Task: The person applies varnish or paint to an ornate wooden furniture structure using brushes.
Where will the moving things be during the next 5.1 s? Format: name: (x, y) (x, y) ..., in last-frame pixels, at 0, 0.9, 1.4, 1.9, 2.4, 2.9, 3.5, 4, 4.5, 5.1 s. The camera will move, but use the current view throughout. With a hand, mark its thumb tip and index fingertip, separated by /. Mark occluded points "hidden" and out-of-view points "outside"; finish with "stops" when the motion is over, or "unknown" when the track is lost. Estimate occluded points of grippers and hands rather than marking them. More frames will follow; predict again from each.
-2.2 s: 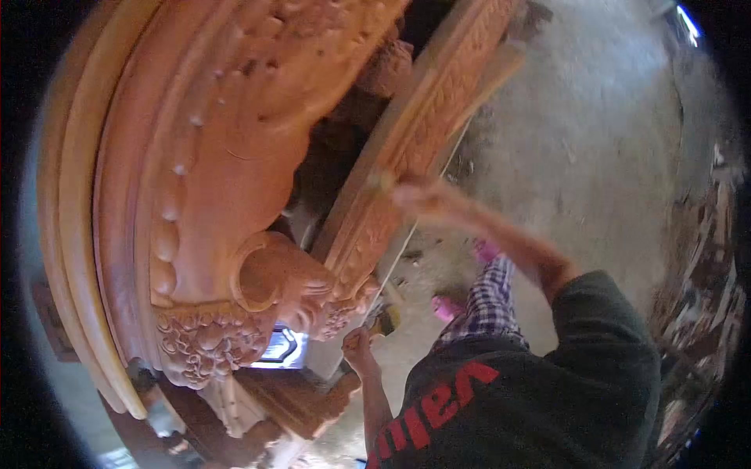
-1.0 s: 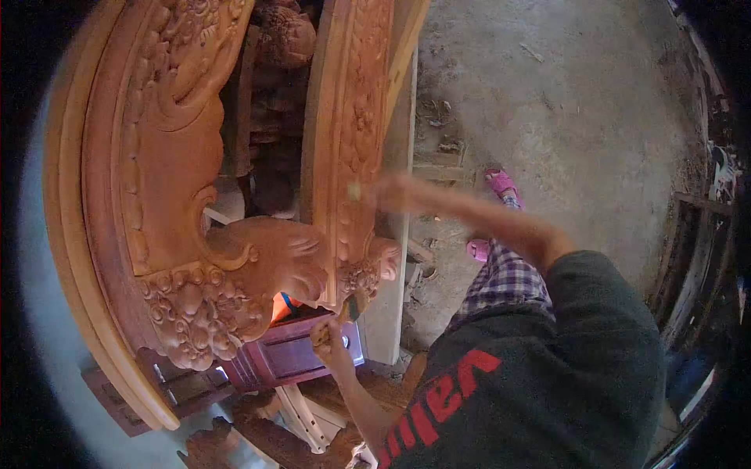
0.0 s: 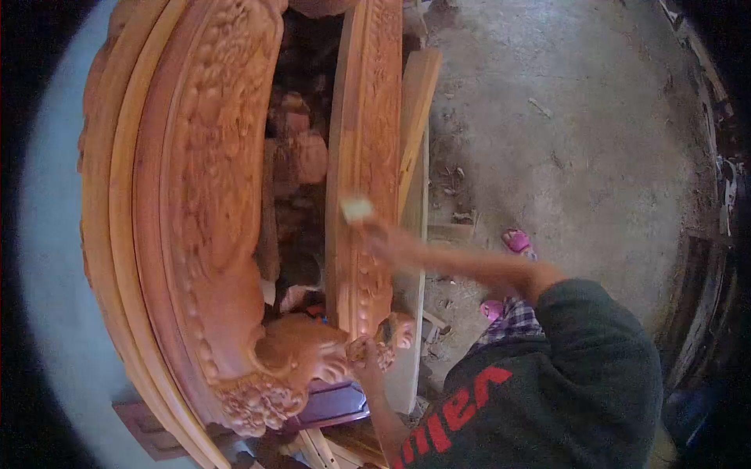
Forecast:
paintbrush with dark ferrule: (379, 337) (388, 255) (390, 255) (363, 256) (241, 274) (70, 318) (104, 376) (166, 394) (269, 419) (337, 424)
orange-handled paintbrush with silver ferrule: (365, 220) (393, 194) (393, 169) (340, 60) (240, 249) (50, 182) (60, 261) (123, 356) (260, 403) (357, 398)
left hand: (371, 340)/(368, 340) (378, 261)/(375, 260) (388, 259)/(383, 259) (358, 270)/(356, 267) (281, 323)/(274, 314) (104, 341)/(90, 340) (144, 394)/(126, 388) (208, 414)/(184, 409) (308, 442)/(290, 431) (365, 434)/(351, 428)
right hand: (368, 240)/(360, 227) (413, 206)/(396, 197) (406, 193)/(394, 182) (361, 89)/(352, 77) (275, 262)/(250, 244) (88, 197)/(69, 198) (104, 281)/(92, 274) (160, 373)/(142, 358) (303, 421)/(292, 409) (382, 405)/(367, 407)

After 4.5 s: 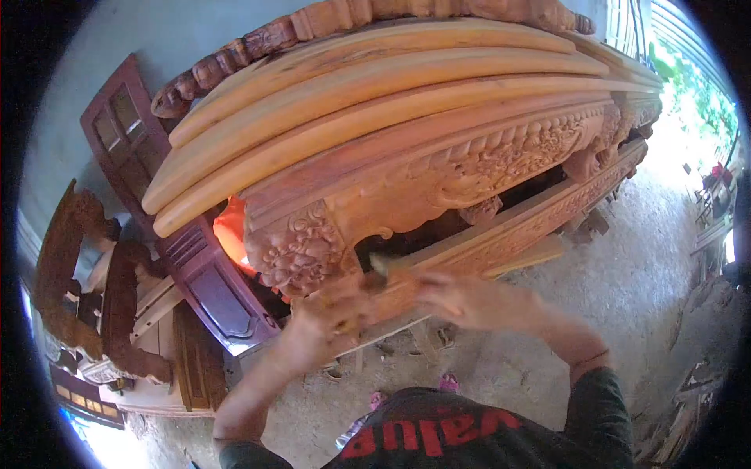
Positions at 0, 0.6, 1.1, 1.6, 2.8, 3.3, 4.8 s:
paintbrush with dark ferrule: (366, 285) (340, 342) (285, 290) (242, 252) (496, 155) (521, 109) (581, 172)
orange-handled paintbrush with silver ferrule: (397, 272) (365, 344) (319, 269) (307, 288) (554, 138) (577, 102) (602, 182)
left hand: (362, 332)/(373, 311) (347, 371)/(354, 357) (301, 353)/(299, 337) (266, 313)/(261, 305) (513, 208)/(512, 191) (536, 161)/(539, 142) (587, 201)/(594, 188)
right hand: (427, 318)/(416, 304) (376, 366)/(360, 356) (334, 328)/(329, 312) (334, 328)/(329, 317) (558, 171)/(554, 153) (591, 141)/(589, 124) (610, 190)/(603, 186)

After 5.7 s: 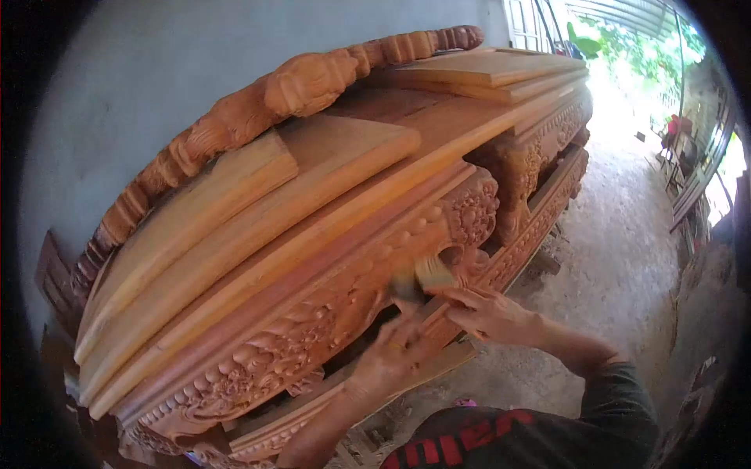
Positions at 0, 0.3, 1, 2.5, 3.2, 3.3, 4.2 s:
paintbrush with dark ferrule: (406, 299) (438, 245) (509, 189) (433, 343) (444, 338) (441, 342) (412, 377)
orange-handled paintbrush with silver ferrule: (440, 285) (489, 213) (522, 199) (503, 231) (510, 196) (513, 217) (495, 149)
left hand: (414, 349)/(423, 332) (448, 289)/(452, 274) (504, 224)/(515, 214) (422, 350)/(423, 348) (435, 342)/(435, 340) (430, 347)/(430, 344) (401, 380)/(402, 379)
right hand: (462, 319)/(451, 312) (499, 246)/(485, 237) (540, 213)/(532, 208) (500, 227)/(496, 228) (511, 222)/(504, 212) (513, 237)/(506, 228) (492, 148)/(486, 138)

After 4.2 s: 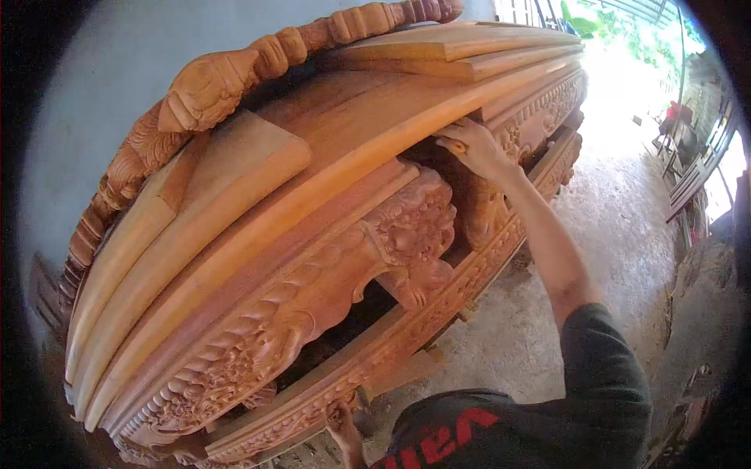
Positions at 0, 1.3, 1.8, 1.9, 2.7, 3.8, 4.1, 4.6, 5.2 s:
paintbrush with dark ferrule: (356, 403) (347, 410) (348, 403) (346, 403) (345, 404) (357, 414) (370, 420) (410, 463) (513, 410)
orange-handled paintbrush with silver ferrule: (447, 143) (519, 132) (546, 114) (541, 113) (475, 144) (543, 159) (528, 220) (527, 232) (527, 233)
left hand: (344, 406)/(345, 405) (328, 419)/(329, 415) (327, 413)/(323, 408) (326, 414)/(323, 409) (319, 416)/(320, 413) (331, 427)/(335, 425) (344, 432)/(351, 432) outside (495, 432)/(498, 430)
right hand: (443, 143)/(435, 129) (535, 111)/(538, 118) (558, 96)/(562, 102) (555, 93)/(557, 100) (472, 144)/(473, 138) (559, 157)/(555, 157) (538, 213)/(537, 213) (544, 225)/(536, 228) (536, 231)/(530, 232)

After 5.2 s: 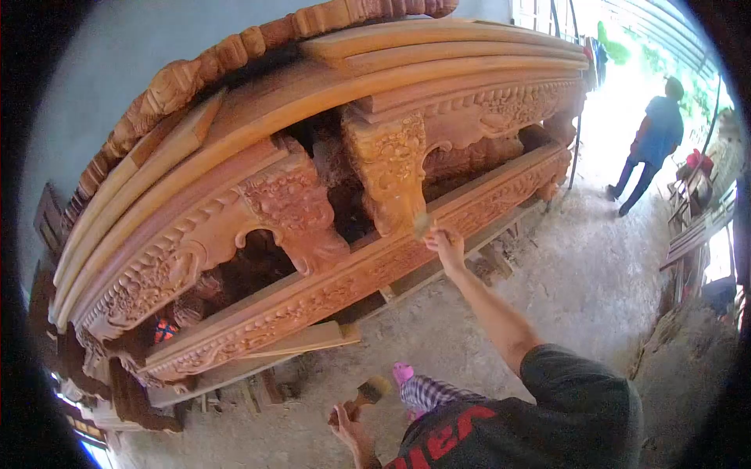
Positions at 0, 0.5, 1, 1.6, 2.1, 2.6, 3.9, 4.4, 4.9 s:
paintbrush with dark ferrule: (363, 396) (387, 368) (429, 209) (377, 203) (370, 214) (374, 156) (338, 188) (342, 155) (350, 215)
orange-handled paintbrush with silver ferrule: (428, 230) (449, 205) (470, 161) (514, 120) (529, 101) (466, 112) (408, 132) (430, 133) (440, 141)
left hand: (335, 408)/(342, 409) (363, 375)/(366, 377) (422, 220)/(419, 220) (347, 219)/(337, 213) (339, 230)/(334, 226) (342, 182)/(343, 179) (347, 201)/(345, 197) (359, 168)/(352, 164) (338, 217)/(339, 214)
right hand: (438, 230)/(433, 230) (456, 215)/(452, 210) (487, 173)/(483, 171) (514, 135)/(515, 129) (528, 110)/(526, 106) (488, 119)/(482, 121) (429, 137)/(429, 133) (452, 119)/(448, 119) (458, 133)/(453, 133)

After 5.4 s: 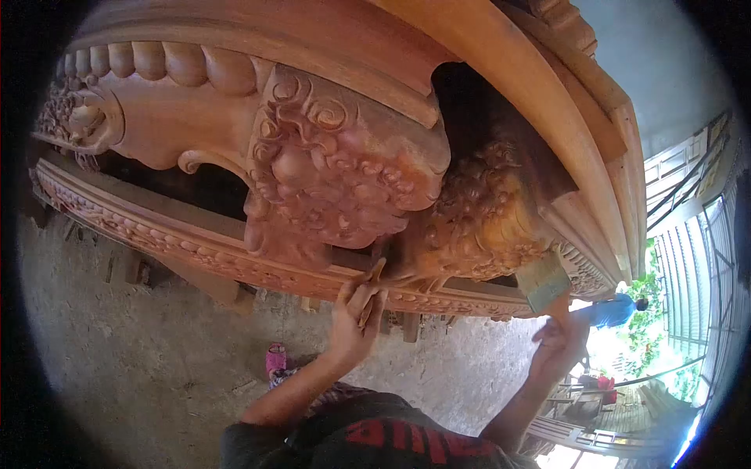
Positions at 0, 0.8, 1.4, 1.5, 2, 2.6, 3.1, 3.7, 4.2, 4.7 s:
paintbrush with dark ferrule: (374, 277) (362, 285) (329, 317) (312, 324) (255, 341) (259, 345) (251, 352) (255, 349) (260, 347) (277, 348)
orange-handled paintbrush with silver ferrule: (552, 298) (410, 275) (379, 277) (381, 265) (369, 270) (359, 277) (354, 260) (362, 263) (362, 288) (370, 321)
left hand: (381, 293)/(381, 287) (366, 317)/(364, 308) (328, 322)/(331, 319) (313, 328)/(315, 324) (250, 344)/(254, 343) (248, 346)/(254, 348) (237, 353)/(242, 354) (241, 349)/(246, 350) (247, 347)/(252, 349) (266, 346)/(270, 348)
right hand: (582, 323)/(576, 310) (408, 294)/(414, 288) (378, 275)/(382, 274) (371, 268)/(376, 267) (361, 266)/(368, 267) (353, 281)/(360, 271) (340, 279)/(340, 255) (355, 266)/(355, 251) (351, 283)/(361, 286) (358, 327)/(362, 322)

